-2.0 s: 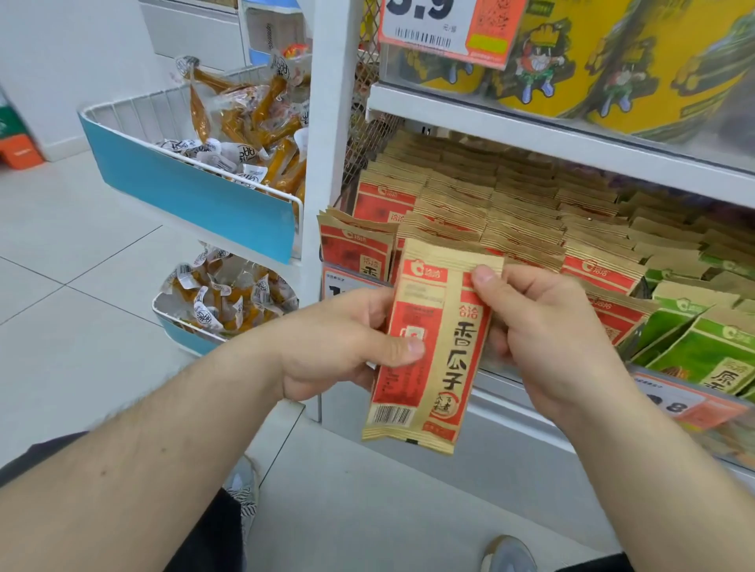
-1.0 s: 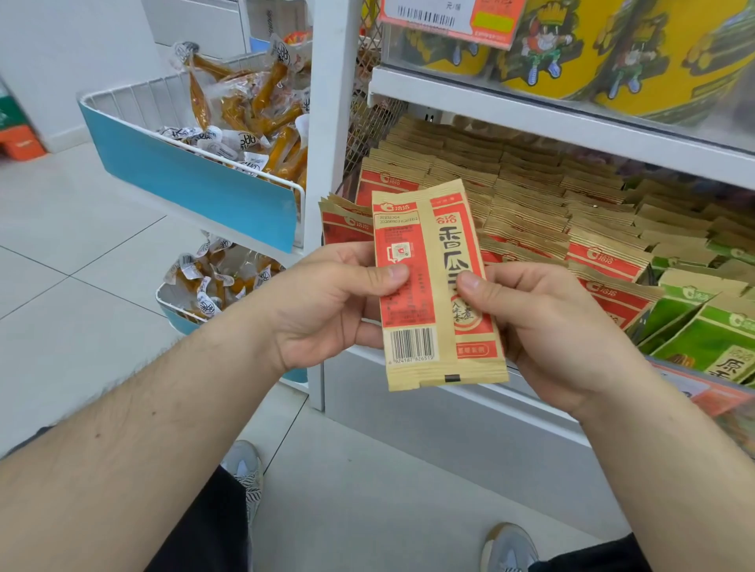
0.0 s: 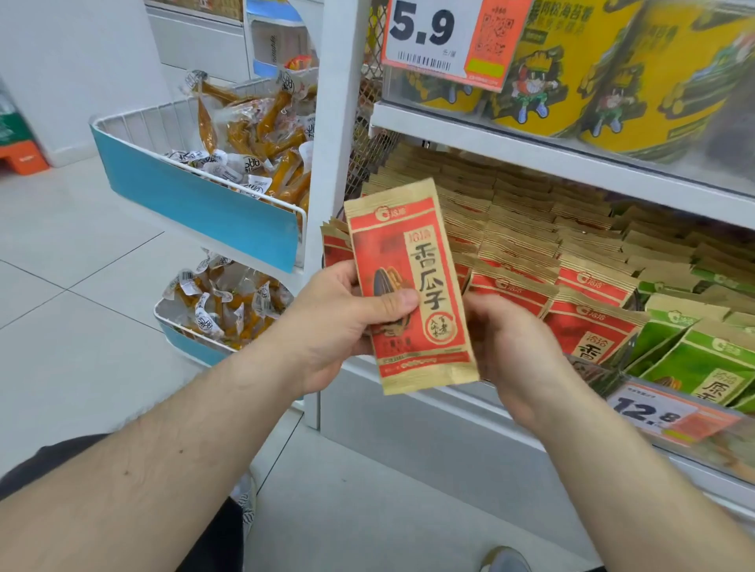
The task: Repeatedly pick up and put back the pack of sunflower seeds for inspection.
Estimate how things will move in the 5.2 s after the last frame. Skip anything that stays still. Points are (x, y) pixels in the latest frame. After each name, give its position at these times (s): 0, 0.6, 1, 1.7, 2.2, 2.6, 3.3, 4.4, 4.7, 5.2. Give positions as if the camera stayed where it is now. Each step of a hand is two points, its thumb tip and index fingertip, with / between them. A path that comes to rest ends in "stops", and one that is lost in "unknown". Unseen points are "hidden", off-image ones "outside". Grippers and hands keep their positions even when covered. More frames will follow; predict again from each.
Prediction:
red and tan sunflower seed pack: (409, 287) (431, 325) (525, 129) (381, 194) (379, 242) (364, 216) (367, 208) (381, 215) stops
red and tan sunflower seed pack: hidden hidden hidden hidden (319, 174) (235, 190) (287, 279) (428, 381) (429, 352) (420, 284)
left hand: (418, 301)/(416, 279) (434, 349)/(435, 309) (355, 227)/(355, 227) (371, 234)/(376, 237) (266, 137)/(281, 135) (168, 150)/(191, 139) (264, 212)/(279, 211) (406, 283)/(422, 283) (424, 321)/(436, 314) (400, 284)/(416, 266)
right hand: (454, 293)/(426, 328) (456, 305)/(457, 304) (581, 120)/(540, 148) (388, 175)/(393, 191) (393, 222)/(403, 223) (376, 213)/(371, 198) (359, 212)/(381, 204) (462, 271)/(460, 309) (486, 258)/(474, 290) (433, 309)/(417, 321)

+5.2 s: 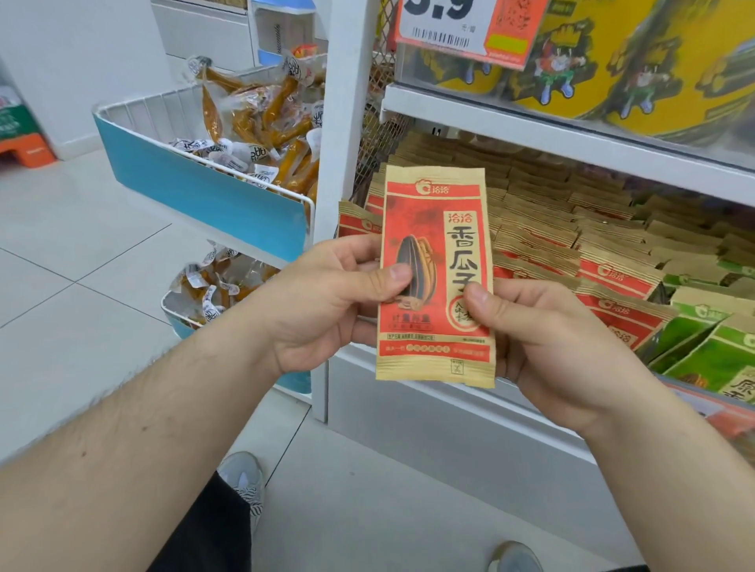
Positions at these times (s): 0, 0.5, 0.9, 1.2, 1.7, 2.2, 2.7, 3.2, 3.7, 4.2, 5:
red and tan sunflower seed pack: (435, 276) (434, 261) (393, 295) (433, 350) (437, 335) (422, 288) (450, 270) (429, 297) (464, 249) (427, 116) (370, 217)
red and tan sunflower seed pack: (357, 224) (357, 224) (357, 224) (357, 224) (357, 224) (357, 224) (357, 224) (357, 224) (357, 224) (362, 248) (229, 215)
left hand: (414, 276)/(430, 258) (417, 290)/(428, 250) (426, 302)/(439, 281) (449, 358)/(455, 323) (426, 337)/(443, 314) (402, 274)/(425, 264) (432, 291)/(438, 281) (427, 292)/(414, 271) (349, 194)/(345, 181) (351, 217)/(358, 216) (206, 149)/(209, 143)
right hand: (451, 302)/(431, 315) (447, 309)/(430, 305) (397, 347)/(397, 316) (465, 280)/(454, 313) (501, 258)/(481, 304) (466, 299)/(434, 322) (433, 322)/(397, 323) (464, 280)/(423, 292) (514, 259)/(496, 261) (466, 116)/(451, 111) (392, 201)/(406, 196)

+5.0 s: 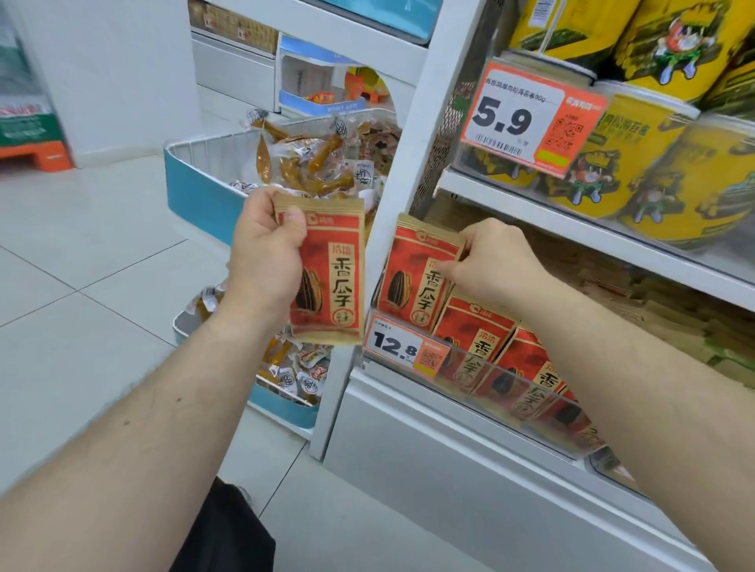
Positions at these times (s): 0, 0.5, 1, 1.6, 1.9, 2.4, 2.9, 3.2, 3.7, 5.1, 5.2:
red and tan sunflower seed pack: (415, 274) (410, 293) hidden hidden hidden (423, 287) stops
red and tan sunflower seed pack: (321, 270) (327, 308) (333, 370) (330, 387) (334, 371) (405, 378) (483, 426) (503, 436) (495, 393) (472, 399) (483, 422)
left hand: (292, 205)/(301, 204) (334, 245)/(345, 249) (376, 323)/(384, 328) (376, 333)/(387, 336) (376, 319)/(379, 327) (397, 306)/(402, 310) (456, 331)/(440, 347) (462, 346)/(448, 356) (473, 355)/(470, 339) (455, 396)/(476, 373) (458, 420)/(483, 399)
right hand: (436, 262)/(446, 259) (425, 287)/(431, 269) (403, 308)/(394, 330) (398, 347)/(394, 355) (391, 325)/(390, 333) (473, 299)/(468, 294) (499, 340)/(497, 361) (507, 341)/(514, 363) (507, 341)/(500, 352) (470, 367)/(485, 349) (485, 341)/(481, 343)

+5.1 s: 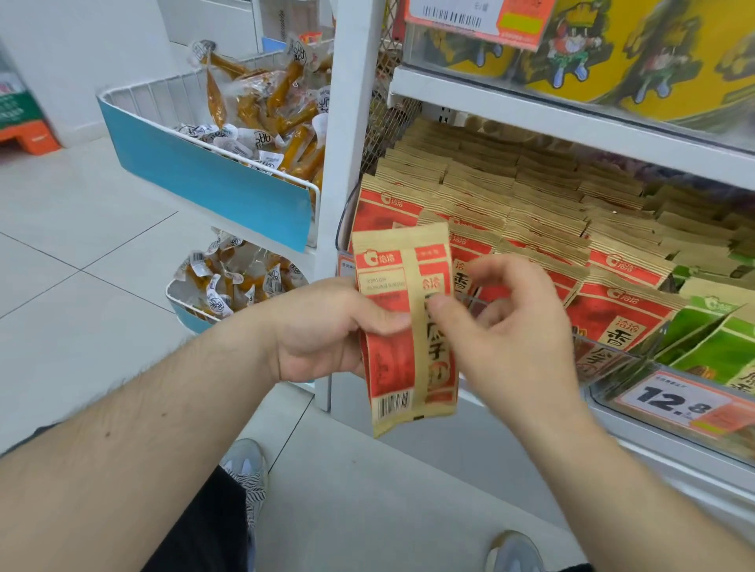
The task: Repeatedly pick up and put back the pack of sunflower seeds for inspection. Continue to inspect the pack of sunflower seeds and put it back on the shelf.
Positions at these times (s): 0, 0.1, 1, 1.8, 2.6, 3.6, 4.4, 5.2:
red and tan sunflower seed pack: (407, 328) (423, 353) (429, 304) (430, 273) (391, 157) (369, 238) hidden (354, 216)
left hand: (413, 332)/(442, 306) (417, 356)/(450, 333) (412, 278)/(435, 272) (420, 275)/(419, 259) (348, 169)/(346, 145) (353, 206)/(345, 179) (412, 214)/(433, 188) (456, 230)/(480, 187)
right hand: (428, 297)/(448, 276) (445, 266)/(447, 271) (449, 294)/(437, 322) (438, 293)/(403, 297) (411, 132)/(408, 121) (383, 213)/(386, 216) (434, 261)/(486, 166) (472, 192)/(471, 168)

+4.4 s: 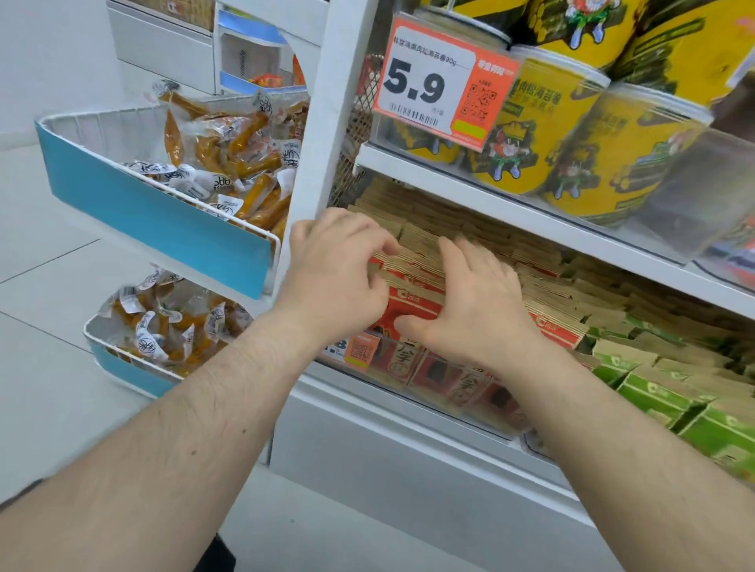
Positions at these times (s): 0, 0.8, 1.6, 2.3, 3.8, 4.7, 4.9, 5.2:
red and tan sunflower seed pack: hidden hidden hidden hidden (429, 240) (437, 284) (432, 341) (445, 368)
left hand: (372, 274)/(392, 251) (411, 289)/(432, 250) (404, 283)/(424, 247) (411, 285)/(423, 252) (382, 255)/(404, 232) (454, 203)/(444, 187) (429, 255)/(438, 250) (443, 274)/(448, 288)
right hand: (391, 318)/(438, 234) (424, 253)/(423, 230) (417, 231)/(419, 237) (394, 242)/(408, 273) (413, 274)/(417, 290) (482, 239)/(557, 192) (464, 270)/(483, 243) (496, 273)/(485, 307)

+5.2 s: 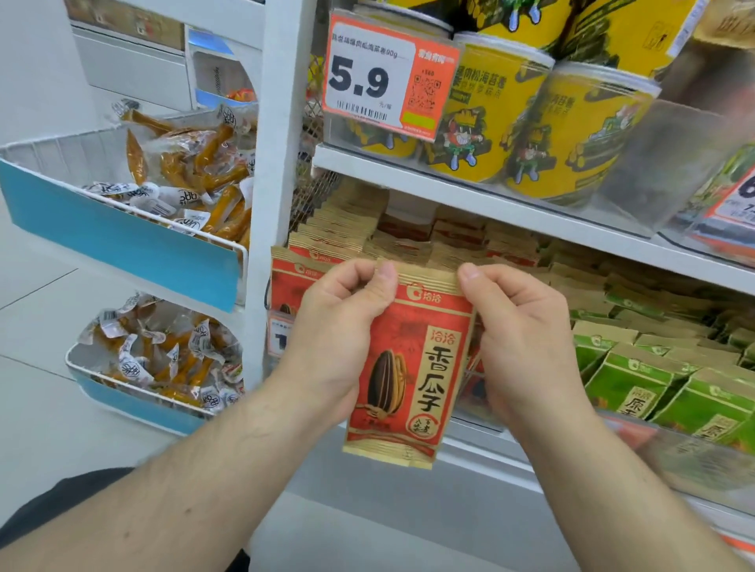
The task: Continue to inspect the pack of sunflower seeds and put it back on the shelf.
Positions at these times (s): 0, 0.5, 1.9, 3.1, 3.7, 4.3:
red and tan sunflower seed pack: (409, 363) (425, 361) (436, 293) (435, 333) (478, 281) (440, 309)
left hand: (399, 267)/(407, 281) (409, 263)/(416, 279) (434, 278)/(405, 256) (418, 287)/(439, 285) (447, 298)/(443, 296) (434, 320)/(438, 296)
right hand: (456, 262)/(444, 298) (452, 296)/(447, 323) (441, 321)/(456, 321) (460, 334)/(458, 357) (445, 323)/(415, 327) (461, 313)/(453, 337)

